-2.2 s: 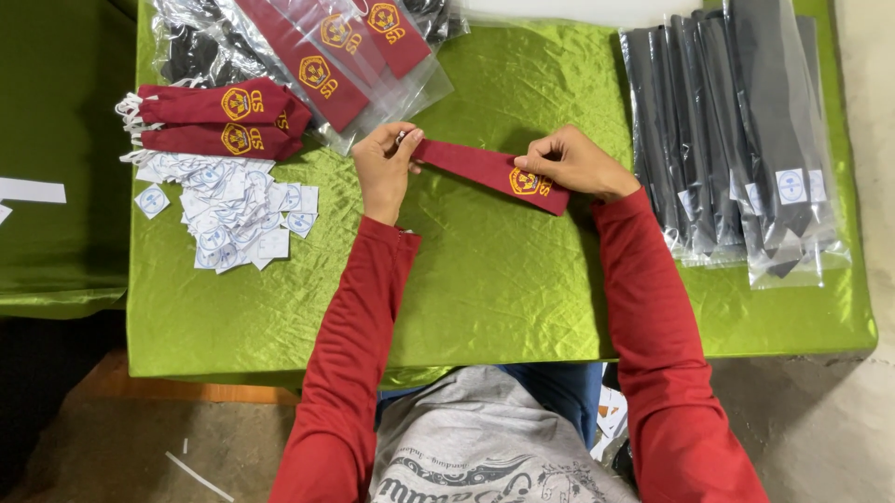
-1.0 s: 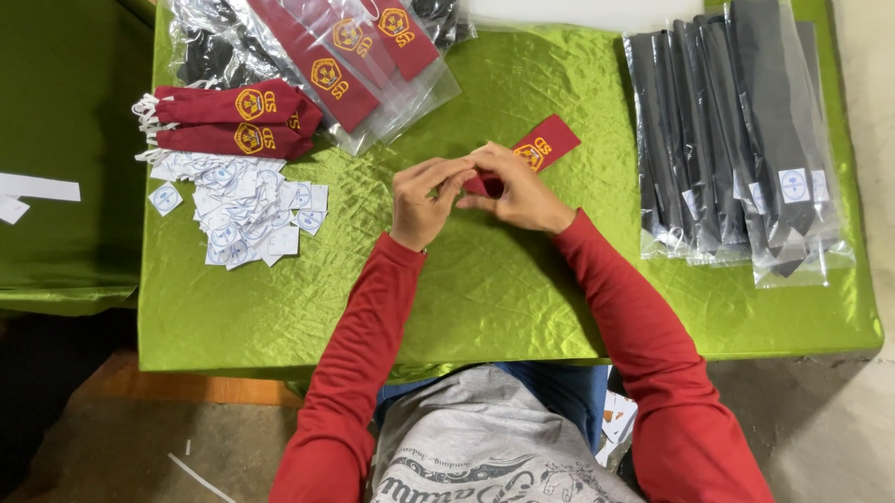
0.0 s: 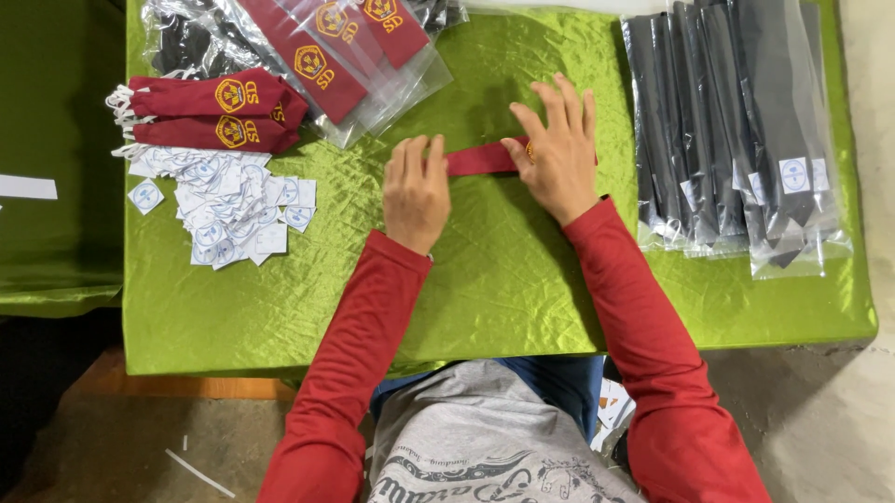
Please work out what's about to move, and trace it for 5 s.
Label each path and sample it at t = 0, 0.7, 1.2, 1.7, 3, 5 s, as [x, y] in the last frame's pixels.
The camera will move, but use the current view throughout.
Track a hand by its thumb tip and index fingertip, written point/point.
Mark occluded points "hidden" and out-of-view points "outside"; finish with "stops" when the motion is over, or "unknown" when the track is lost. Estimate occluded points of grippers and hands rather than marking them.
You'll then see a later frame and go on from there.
red school tie with yellow SD emblem: [498, 156] [516, 158] [516, 158] [506, 156] [489, 206] [503, 209]
left hand: [446, 158]/[439, 140] [477, 203]/[473, 155] [478, 207]/[471, 158] [441, 169]/[413, 153] [486, 214]/[485, 211] [481, 85]/[470, 51]
right hand: [507, 140]/[516, 109] [463, 191]/[457, 154] [468, 192]/[463, 154] [524, 157]/[529, 123] [485, 135]/[487, 119] unknown

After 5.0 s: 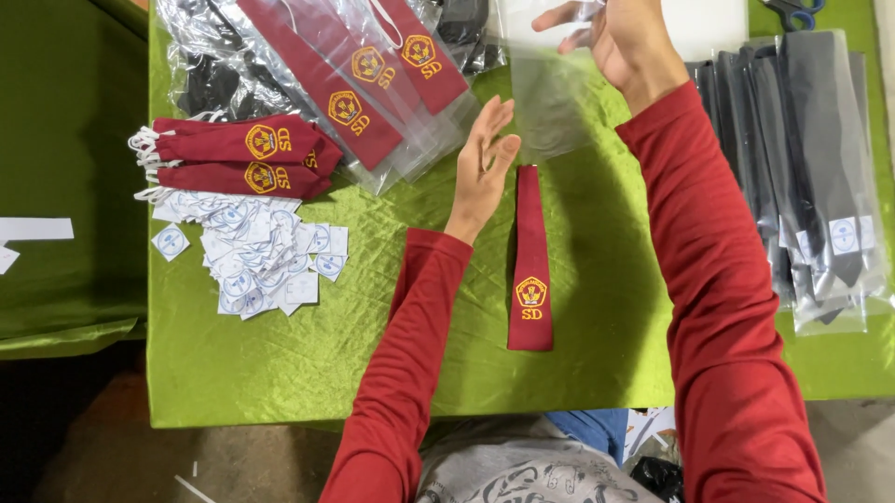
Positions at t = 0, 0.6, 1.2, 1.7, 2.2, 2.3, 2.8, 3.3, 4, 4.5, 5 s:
red school tie with yellow SD emblem: [530, 257] [530, 257] [530, 257] [530, 257] [530, 257] [530, 257] [525, 261] [530, 267] [510, 250] [512, 251] [519, 245]
clear plastic sleeve: hidden [498, 84] [506, 95] [510, 105] [515, 106] [517, 104] [510, 106] [508, 113] [509, 142] [508, 173] [507, 191]
left hand: [514, 142]/[499, 100] [517, 140]/[509, 121] [521, 154]/[499, 120] [496, 157]/[488, 117] [499, 171]/[488, 124] [500, 176]/[487, 127] [517, 204]/[490, 152] [531, 236]/[520, 228] [538, 347]/[504, 342] [537, 351]/[516, 337] [525, 340]/[520, 327]

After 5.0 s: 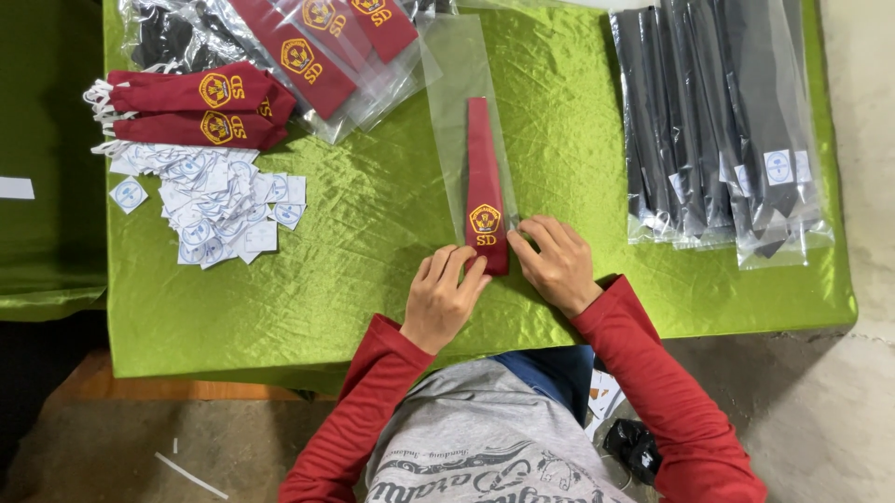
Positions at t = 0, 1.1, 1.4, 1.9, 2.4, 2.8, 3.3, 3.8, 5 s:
red school tie with yellow SD emblem: [482, 186] [473, 168] [470, 163] [491, 156] [488, 153] [490, 145] [485, 157] [406, 16] [319, 16]
clear plastic sleeve: [467, 129] [459, 150] [457, 150] [486, 154] [488, 153] [490, 155] [485, 169] [411, 32] [325, 30]
left hand: [488, 272]/[483, 259] [481, 256]/[482, 247] [475, 248]/[469, 224] [474, 259]/[484, 222] [479, 257]/[484, 225] [483, 259]/[488, 227] [489, 213]/[464, 188] [406, 58]/outside [248, 86]/[231, 72]
right hand: [521, 241]/[513, 235] [495, 253]/[496, 238] [502, 246]/[500, 244] [501, 246]/[505, 224] [509, 239]/[509, 230] [512, 232]/[520, 231] [514, 238]/[521, 242] [503, 244]/[509, 224] [505, 237]/[508, 231]

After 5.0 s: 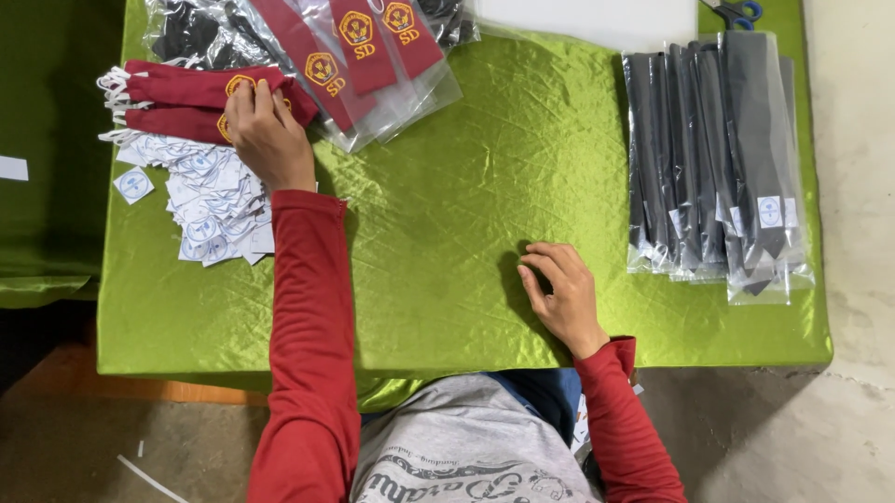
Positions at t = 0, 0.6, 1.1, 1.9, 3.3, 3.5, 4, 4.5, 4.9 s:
red school tie with yellow SD emblem and white loop: [213, 89] [465, 193] [521, 182] [459, 199] [531, 184] [531, 188] [545, 186] [537, 190] [535, 187]
left hand: [274, 94]/[259, 79] [519, 197]/[519, 184] [480, 196]/[478, 165] [371, 171]/[367, 160] [265, 136]/[211, 110] [412, 184]/[392, 159] [385, 182]/[381, 172] [366, 163]/[361, 156] [355, 188]/[353, 171]
right hand: [520, 266]/[523, 260] [517, 185]/[506, 178] [576, 168]/[571, 163] [521, 183]/[536, 169] [588, 166]/[585, 164] stops

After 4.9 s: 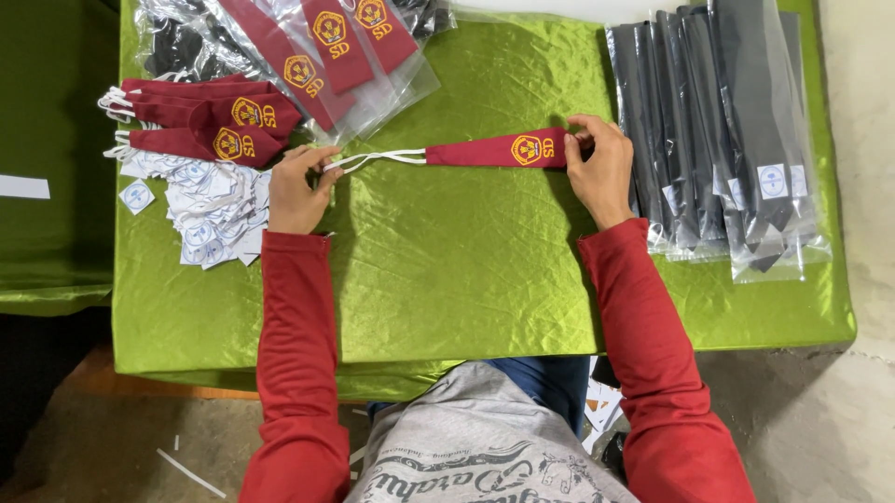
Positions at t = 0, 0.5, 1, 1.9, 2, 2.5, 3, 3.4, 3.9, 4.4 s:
red school tie with yellow SD emblem and white loop: [501, 149] [500, 150] [500, 151] [493, 153] [492, 152] [493, 152] [489, 157] stops
left hand: [342, 171]/[338, 154] [313, 166]/[324, 166] [325, 168]/[321, 161] [466, 177]/[475, 136] [473, 182]/[472, 138] [486, 192]/[492, 140] [445, 175]/[446, 140] [476, 188]/[485, 156] [423, 158]/[397, 131] [416, 159]/[390, 165]
right hand: [569, 137]/[568, 122] [565, 136]/[569, 120] [569, 135]/[568, 120] [475, 177]/[477, 137] [482, 177]/[489, 134] [490, 177]/[483, 133] [561, 147]/[560, 114] [506, 167]/[495, 134] [548, 148]/[553, 119] [547, 144]/[556, 148]

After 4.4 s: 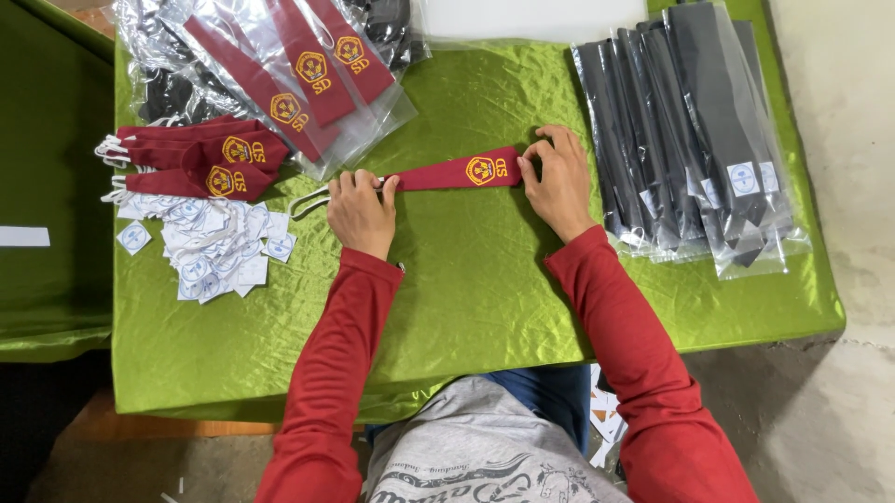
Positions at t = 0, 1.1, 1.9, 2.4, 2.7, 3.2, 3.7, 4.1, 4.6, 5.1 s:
red school tie with yellow SD emblem and white loop: [461, 173] [466, 180] [464, 167] [468, 187] [467, 192] [467, 188] [467, 186] [462, 189] [462, 181] [457, 174]
left hand: [399, 182]/[374, 190] [405, 200]/[394, 184] [370, 185]/[370, 187] [348, 200]/[363, 188] [454, 223]/[457, 181] [455, 213]/[447, 177] [430, 206]/[415, 172] [461, 226]/[454, 183] [412, 206]/[401, 174] [400, 190]/[390, 186]
right hand: [521, 160]/[531, 163] [529, 166]/[520, 154] [539, 157]/[535, 157] [540, 169]/[535, 169] [469, 204]/[453, 171] [490, 184]/[489, 151] [503, 180]/[506, 148] [475, 208]/[461, 169] [504, 173]/[510, 167] [501, 176]/[498, 147]

